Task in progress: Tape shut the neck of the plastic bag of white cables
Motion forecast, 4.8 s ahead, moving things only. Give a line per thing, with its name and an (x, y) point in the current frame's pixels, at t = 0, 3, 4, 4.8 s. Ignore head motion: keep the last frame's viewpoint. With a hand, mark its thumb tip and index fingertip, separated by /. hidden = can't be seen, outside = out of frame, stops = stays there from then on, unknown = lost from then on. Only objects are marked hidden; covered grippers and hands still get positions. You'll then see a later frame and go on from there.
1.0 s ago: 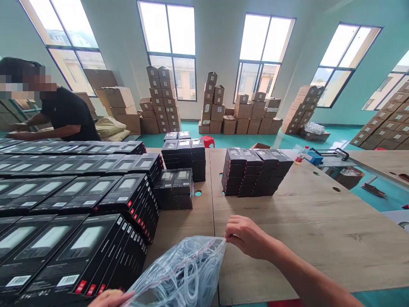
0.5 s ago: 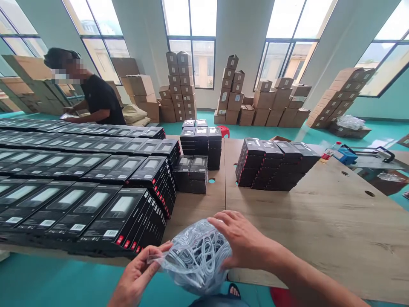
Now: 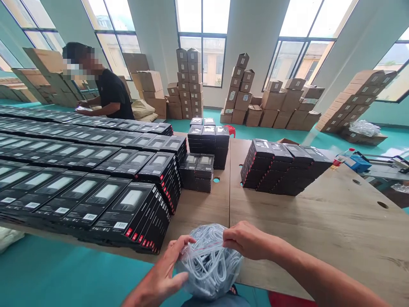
clear plastic bag of white cables: (210, 261) (218, 255) outside outside
left hand: (185, 273)/(193, 243) (213, 241)/(196, 259) outside outside
right hand: (223, 245)/(230, 249) (233, 238)/(243, 247) unknown

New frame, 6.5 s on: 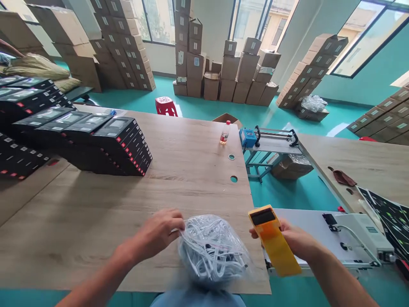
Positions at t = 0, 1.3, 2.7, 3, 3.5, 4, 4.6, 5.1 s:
clear plastic bag of white cables: (211, 250) (176, 275) (179, 275) (177, 270) (185, 268) (184, 263) (177, 251) (175, 254)
yellow tape dispenser: hidden (233, 218) (211, 235) stops
left hand: (182, 232)/(185, 232) (129, 283)/(134, 290) (158, 291)/(161, 297) (163, 276)/(153, 292) (173, 266)/(172, 263) (173, 273)/(165, 272) (165, 248)/(156, 261) (167, 250)/(160, 261)

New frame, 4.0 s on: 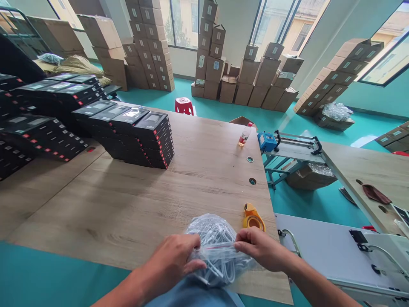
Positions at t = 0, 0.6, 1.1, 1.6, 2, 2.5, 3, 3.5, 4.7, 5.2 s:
clear plastic bag of white cables: (214, 250) (211, 236) (209, 240) (206, 243) (207, 239) (200, 237) (200, 237) (200, 237) (200, 237) (203, 237)
yellow tape dispenser: (252, 220) (252, 220) (252, 220) (252, 220) (252, 218) (250, 187) (231, 184) (245, 211) (242, 217) (250, 221)
left hand: (202, 258)/(194, 256) (197, 233)/(189, 243) (199, 235)/(193, 245) (191, 239)/(183, 248) (188, 234)/(186, 234) (225, 171)/(218, 190) unknown
right hand: (233, 246)/(241, 253) (231, 216)/(231, 221) (226, 234)/(224, 216) (226, 230)/(233, 238) (256, 219)/(258, 216) (257, 185)/(254, 183) (245, 179)/(235, 170) (254, 201)/(241, 197) (257, 208)/(240, 205) (261, 211)/(242, 206)

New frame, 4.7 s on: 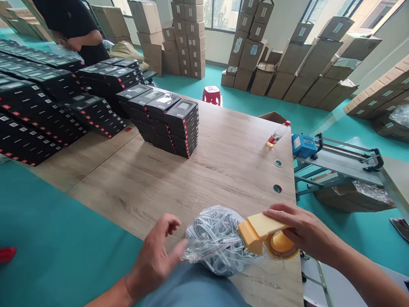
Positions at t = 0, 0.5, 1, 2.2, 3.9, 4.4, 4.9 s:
clear plastic bag of white cables: (217, 241) (221, 239) (222, 238) (229, 232) hidden (219, 241) (229, 261)
yellow tape dispenser: (272, 235) (276, 239) (280, 250) (258, 276) hidden hidden (267, 276)
left hand: (191, 242)/(186, 232) (229, 250)/(236, 239) (230, 227)/(236, 230) (209, 217)/(199, 220) unknown
right hand: (286, 223)/(264, 215) (289, 228)/(266, 215) (287, 242)/(272, 226) (263, 274)/(262, 255) unknown

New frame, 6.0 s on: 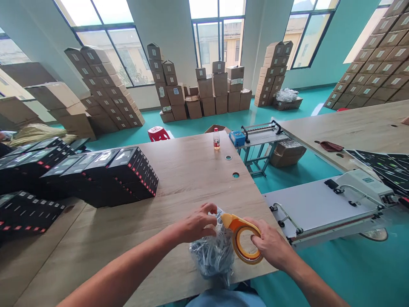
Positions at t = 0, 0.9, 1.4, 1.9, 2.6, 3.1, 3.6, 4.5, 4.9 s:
clear plastic bag of white cables: (213, 250) (215, 238) (214, 235) (204, 230) (200, 244) (202, 253) (216, 243) (219, 231) (220, 216)
yellow tape dispenser: (244, 238) (233, 277) (231, 270) (232, 252) (222, 260) (226, 243) (232, 279) (233, 222) (231, 239)
left hand: (217, 233)/(215, 232) (220, 224)/(214, 228) (207, 226)/(229, 211) (210, 218)/(208, 215) (193, 245)/(199, 233) (210, 222)/(202, 224) (209, 226)/(205, 224) (215, 205)/(210, 209) (215, 209)/(209, 216)
right hand: (255, 236)/(241, 219) (245, 287)/(240, 249) (246, 286)/(240, 246) (243, 257)/(236, 226) (235, 263)/(222, 235) (244, 251)/(226, 225) (245, 288)/(235, 247) (246, 230)/(234, 208) (242, 249)/(240, 223)

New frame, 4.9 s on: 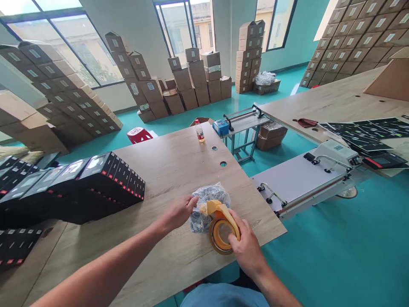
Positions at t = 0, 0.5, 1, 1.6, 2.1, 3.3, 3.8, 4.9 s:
clear plastic bag of white cables: (208, 207) (210, 205) (211, 211) (207, 218) (216, 203) (227, 206) (225, 209) hidden
yellow tape dispenser: (222, 227) (227, 208) (218, 230) (233, 229) (217, 221) (227, 227) (240, 228) (261, 267)
left hand: (202, 202)/(198, 210) (213, 197)/(207, 196) (204, 195)/(198, 204) (211, 210)/(206, 208) (203, 191)/(203, 196) (222, 193)/(218, 193) (230, 205)/(221, 203) unknown
right hand: (233, 234)/(229, 210) (231, 212)/(229, 196) (223, 245)/(222, 214) (241, 233)/(235, 211) (218, 236)/(222, 207) (226, 238)/(233, 213) (241, 235)/(249, 215) (270, 261)/(251, 229)

